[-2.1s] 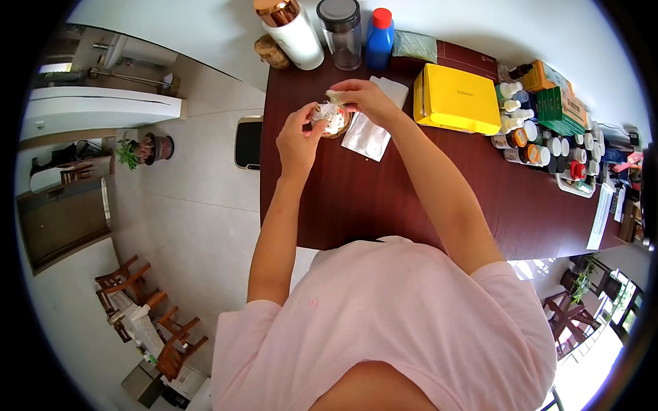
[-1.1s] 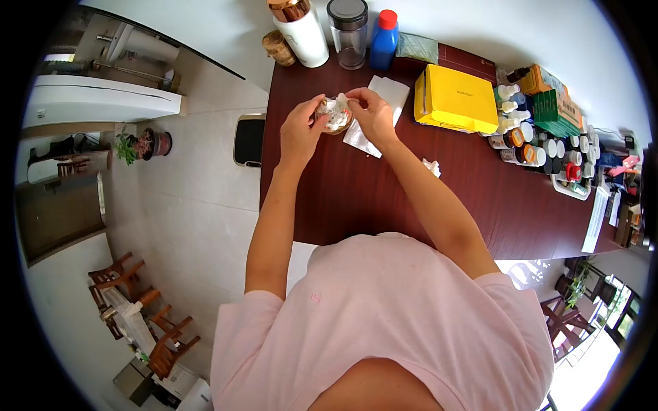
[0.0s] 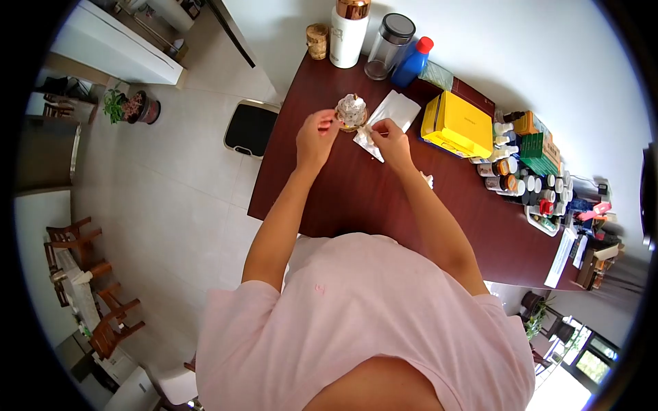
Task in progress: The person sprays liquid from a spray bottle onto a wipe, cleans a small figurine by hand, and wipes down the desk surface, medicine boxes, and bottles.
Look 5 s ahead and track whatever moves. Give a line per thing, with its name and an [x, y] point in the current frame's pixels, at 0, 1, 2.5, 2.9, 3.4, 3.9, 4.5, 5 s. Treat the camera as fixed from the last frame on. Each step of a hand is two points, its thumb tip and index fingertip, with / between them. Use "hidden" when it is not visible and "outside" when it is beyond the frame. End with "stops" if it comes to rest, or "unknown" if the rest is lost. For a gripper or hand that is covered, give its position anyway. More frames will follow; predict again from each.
small white figurine on a brown base: [352, 112] [352, 112] [352, 112] [352, 112] [352, 112] [352, 112] [351, 111] [357, 97]
stained off-white wipe strip: [365, 130] [350, 129] [425, 148] [464, 136] [471, 128] stops
crumpled white tissue: [429, 180] [429, 180] [429, 180] [429, 180] [429, 180] [422, 186] [382, 174] [404, 177]
left hand: [339, 125]/[331, 111] [336, 127]/[338, 127] [399, 133]/[399, 131] [442, 123]/[440, 121] [422, 116]/[415, 115] [382, 164]/[381, 160] [352, 128]/[334, 102] [360, 113]/[345, 90]
right hand: [373, 132]/[375, 130] [361, 136]/[361, 130] [456, 159]/[454, 152] [496, 149]/[496, 143] [504, 154]/[503, 151] [426, 193]/[422, 187] [387, 183]/[383, 174] [406, 178]/[408, 169]

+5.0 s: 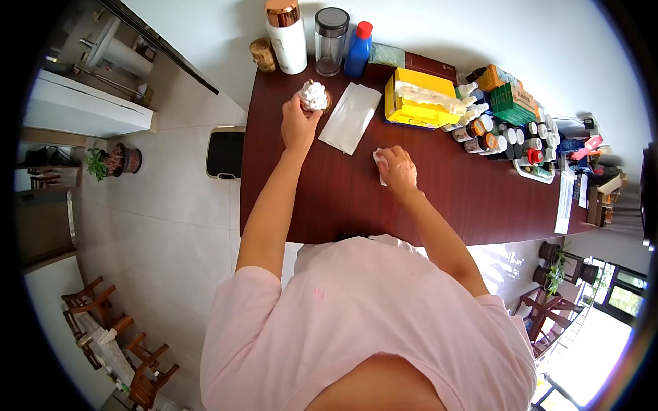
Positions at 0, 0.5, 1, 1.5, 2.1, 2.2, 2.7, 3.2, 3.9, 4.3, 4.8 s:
crumpled white tissue: [379, 162] [376, 146] [425, 144] [427, 181] [549, 110] [540, 103] [529, 102] [517, 119] [528, 100] [533, 91] [544, 127]
stack of green medicine boxes: [514, 104] [514, 104] [514, 104] [514, 104] [516, 105] [511, 102] [501, 99] [511, 98] [512, 104] stops
left hand: [320, 112]/[301, 95] [335, 145]/[330, 133] [336, 150]/[329, 138] [371, 169]/[373, 163] [516, 127]/[515, 92] [514, 118]/[512, 81] [508, 112]/[506, 82] stops
right hand: [381, 163]/[381, 154] [379, 153]/[378, 146] [420, 159]/[421, 142] [428, 189]/[427, 182] [547, 113]/[547, 108] [541, 104]/[539, 99] [528, 106]/[527, 103] [510, 120]/[513, 119] [517, 114]/[514, 111] [532, 94]/[529, 89] [543, 133]/[540, 129]

